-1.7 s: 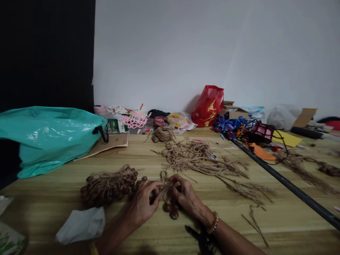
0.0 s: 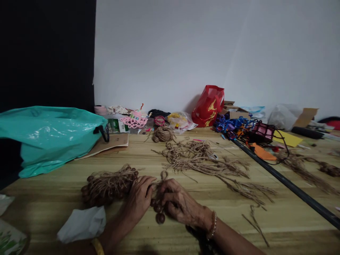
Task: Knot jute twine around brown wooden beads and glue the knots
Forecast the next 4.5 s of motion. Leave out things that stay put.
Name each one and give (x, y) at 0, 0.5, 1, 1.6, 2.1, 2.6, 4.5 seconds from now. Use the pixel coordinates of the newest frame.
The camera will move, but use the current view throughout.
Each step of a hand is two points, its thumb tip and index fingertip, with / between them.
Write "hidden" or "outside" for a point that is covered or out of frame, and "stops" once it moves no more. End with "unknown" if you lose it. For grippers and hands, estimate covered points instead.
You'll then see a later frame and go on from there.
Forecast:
bunch of brown beads on jute twine: (159, 200) (164, 199) (158, 201) (164, 199) (167, 200) (166, 199) (164, 211)
left hand: (151, 186)/(158, 181) (155, 190)/(161, 185) (153, 182)/(155, 188) (149, 204)/(156, 197) (156, 207)/(162, 201) (153, 183)/(156, 181) unknown
right hand: (168, 204)/(160, 211) (177, 187)/(172, 183) (158, 213)/(156, 208) (171, 189)/(169, 186) (174, 185)/(172, 183) (169, 182)/(170, 182) (166, 207)/(168, 199)

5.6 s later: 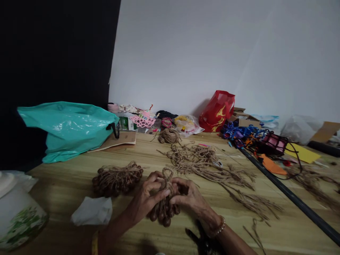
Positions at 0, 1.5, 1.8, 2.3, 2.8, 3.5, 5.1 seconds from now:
bunch of brown beads on jute twine: (165, 204) (165, 210) (165, 210) (166, 210) (169, 211) (169, 206) (169, 208)
bunch of brown beads on jute twine: (126, 176) (126, 176) (128, 175) (137, 188) (143, 207) (146, 206) (146, 206)
left hand: (169, 191)/(172, 197) (116, 169)/(119, 171) (122, 163)/(123, 165) (139, 166)/(140, 167) (157, 177)/(159, 175) (126, 165)/(125, 163) unknown
right hand: (168, 204)/(169, 190) (167, 200)/(167, 205) (168, 199)/(166, 204) (168, 200)/(167, 204) (167, 197)/(168, 204) (170, 190)/(171, 195) (170, 192)/(173, 198)

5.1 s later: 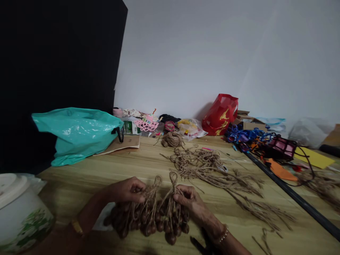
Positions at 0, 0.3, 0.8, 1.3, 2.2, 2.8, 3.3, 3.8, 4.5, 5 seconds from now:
bunch of brown beads on jute twine: (173, 214) (173, 214) (171, 217) (169, 217) (161, 209) (166, 197) (167, 192) (167, 205) (168, 210) (171, 230)
bunch of brown beads on jute twine: (151, 211) (151, 211) (152, 215) (152, 217) (149, 207) (155, 201) (159, 200) (157, 207) hidden hidden
bunch of brown beads on jute twine: hidden (133, 212) (133, 217) (137, 219) (137, 215) (146, 211) (153, 216) (150, 219) hidden hidden
right hand: (174, 197)/(177, 203) (174, 197)/(173, 200) (168, 203)/(166, 206) (167, 203)/(165, 208) (170, 201)/(162, 206) unknown

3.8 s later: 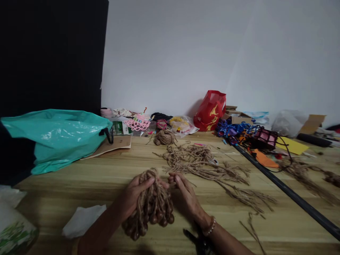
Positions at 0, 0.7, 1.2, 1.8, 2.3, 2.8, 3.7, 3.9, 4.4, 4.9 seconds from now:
bunch of brown beads on jute twine: (158, 203) (156, 209) (155, 227) (164, 210) (164, 215) (150, 228) (152, 225) (153, 224) (149, 215) (147, 213)
left hand: (159, 179)/(160, 181) (161, 186)/(167, 177) (172, 205)/(180, 192) (159, 204)/(165, 182) (163, 207)/(168, 182) (166, 221)/(171, 190) (163, 210)/(168, 198) (165, 207)/(166, 199) (158, 195)/(157, 196) unknown
right hand: (177, 178)/(170, 176) (153, 216)/(154, 185) (153, 213)/(153, 211) (167, 184)/(161, 199) (167, 183)/(163, 190) (159, 197)/(154, 203) (156, 191)/(152, 184) (155, 192)/(152, 191) (160, 207)/(163, 208) (162, 195)/(164, 203)

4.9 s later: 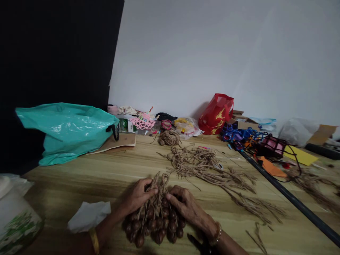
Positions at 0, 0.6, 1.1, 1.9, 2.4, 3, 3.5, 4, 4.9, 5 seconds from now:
right hand: (168, 196)/(168, 204) (174, 187)/(174, 185) (175, 185)/(179, 193) (176, 186)/(174, 182) (175, 189)/(176, 186) (178, 183)/(179, 194) (176, 188)/(173, 185) (176, 187)/(178, 189) (168, 193)/(167, 195) (166, 195)/(164, 199)

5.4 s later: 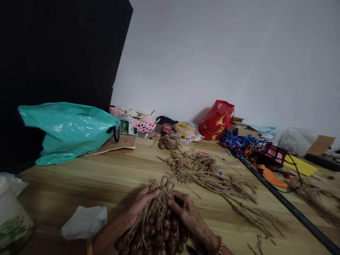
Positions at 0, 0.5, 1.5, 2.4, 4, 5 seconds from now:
bunch of brown beads on jute twine: (158, 225) (158, 227) (158, 236) (155, 221) (154, 223) (147, 242)
left hand: (163, 192)/(163, 189) (163, 192)/(164, 185) (170, 205)/(171, 196) (160, 184)/(164, 189) (162, 191)/(161, 189) (161, 192)/(164, 191)
right hand: (167, 201)/(166, 206) (166, 204)/(164, 207) (162, 215)/(158, 211) (178, 195)/(170, 199) (178, 191)/(179, 199) (182, 196)/(177, 194)

